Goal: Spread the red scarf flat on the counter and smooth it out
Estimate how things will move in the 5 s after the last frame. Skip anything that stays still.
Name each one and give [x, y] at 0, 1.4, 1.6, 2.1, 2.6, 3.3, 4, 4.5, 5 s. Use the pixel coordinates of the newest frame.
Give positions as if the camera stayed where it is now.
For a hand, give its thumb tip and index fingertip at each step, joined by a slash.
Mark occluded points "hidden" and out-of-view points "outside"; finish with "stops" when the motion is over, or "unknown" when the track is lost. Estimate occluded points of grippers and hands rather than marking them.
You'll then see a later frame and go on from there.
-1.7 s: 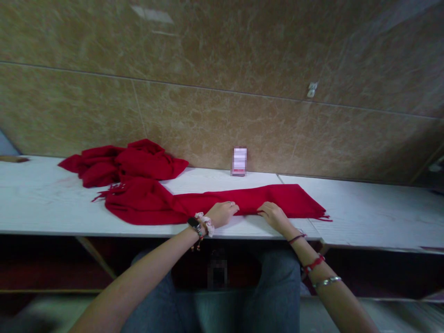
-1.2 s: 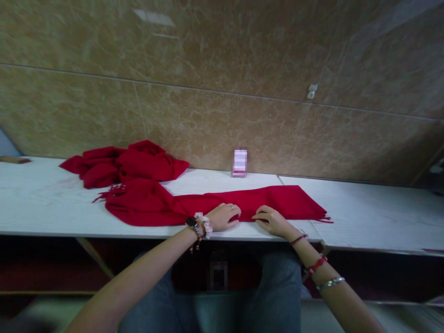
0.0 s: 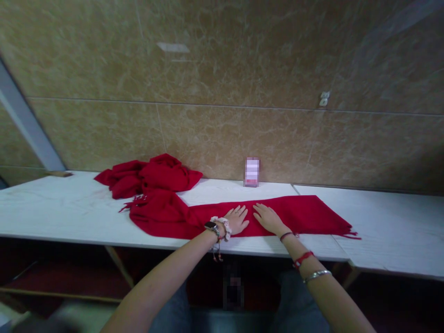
left hand: [247, 222]/[248, 212] [227, 204]/[231, 203] [232, 210]/[235, 214] [224, 202]/[228, 203] [226, 202]/[225, 203] [221, 198]/[224, 198] [227, 209]/[235, 205] [228, 214]/[234, 210] [227, 211]/[233, 209]

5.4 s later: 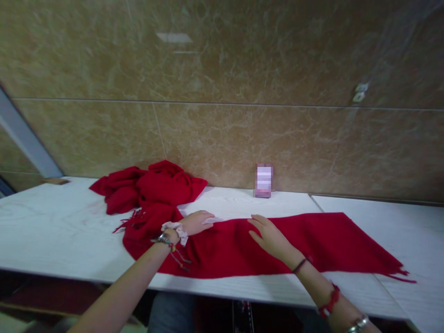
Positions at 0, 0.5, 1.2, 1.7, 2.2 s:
long red fringed scarf: [241, 247] [233, 247] [231, 249] stops
left hand: [212, 224]/[215, 219] [189, 228]/[192, 223] [160, 224]/[171, 223] [152, 215]/[159, 213] [140, 212]/[155, 207]
right hand: [252, 231]/[247, 221] [234, 243]/[231, 227] [237, 241]/[234, 228] stops

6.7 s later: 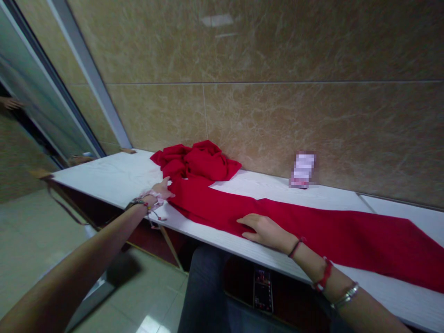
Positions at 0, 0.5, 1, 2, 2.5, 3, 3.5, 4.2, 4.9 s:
long red fringed scarf: [260, 217] [259, 216] [260, 217] [260, 220] [260, 225] [260, 224] [257, 221] [254, 220] [252, 221]
right hand: [243, 234]/[236, 223] [243, 228]/[242, 231] [239, 230]/[238, 229] [270, 224]/[270, 210] [269, 207]/[262, 203] [270, 215]/[265, 216] [267, 221]/[256, 212] stops

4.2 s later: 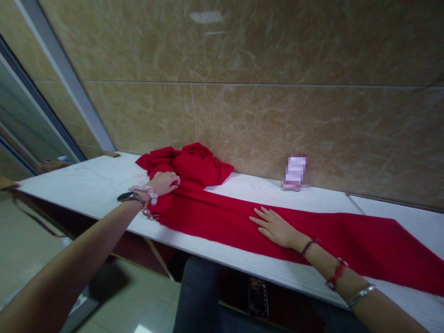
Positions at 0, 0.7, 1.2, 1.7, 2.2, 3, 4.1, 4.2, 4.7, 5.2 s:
left hand: [178, 187]/[178, 187] [166, 182]/[160, 182] [189, 212]/[196, 203] [205, 225]/[211, 216] [232, 234]/[239, 225] [201, 220]/[209, 217] [193, 223]/[203, 219] [192, 224]/[203, 220] [186, 232]/[198, 231] [235, 217]/[240, 206]
right hand: [259, 230]/[250, 219] [259, 230]/[251, 218] [259, 230]/[251, 218] [263, 235]/[257, 225] [266, 251]/[259, 242] [248, 240]/[244, 240] [254, 246]/[244, 238] [255, 247]/[245, 239] [256, 253]/[245, 248] [257, 240]/[250, 227]

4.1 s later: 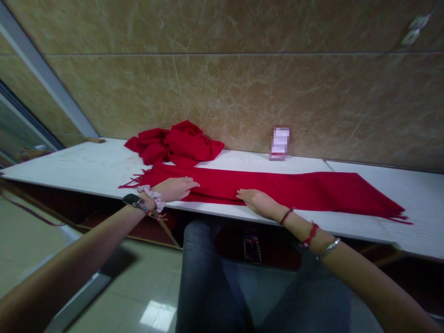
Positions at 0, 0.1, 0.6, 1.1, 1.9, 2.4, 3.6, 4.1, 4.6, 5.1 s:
long red fringed scarf: [238, 186] [237, 186] [238, 187] [238, 189] [244, 189] [250, 190] [245, 188] stops
left hand: [189, 190]/[198, 187] [188, 190]/[197, 188] [184, 197]/[194, 197] [226, 181]/[230, 173] [248, 183]/[247, 174] [247, 182]/[246, 173] [240, 176]/[237, 172] [241, 177]/[239, 173] [241, 181]/[238, 173] [241, 181]/[238, 173]
right hand: [243, 201]/[234, 197] [244, 201]/[236, 197] [245, 206]/[236, 204] [245, 195]/[239, 188] [256, 184]/[255, 175] [270, 182]/[268, 173] [279, 182]/[275, 176] [256, 189]/[256, 180] [285, 184]/[284, 176] [281, 190]/[277, 182]

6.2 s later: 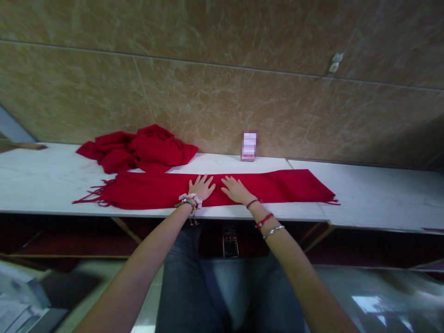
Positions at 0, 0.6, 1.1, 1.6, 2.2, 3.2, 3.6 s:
right hand: [224, 188]/[224, 180] [282, 177]/[283, 172] [250, 187]/[246, 180] [295, 175]/[295, 171] [298, 175]/[297, 172] [224, 198]/[224, 186] [219, 200]/[224, 185]

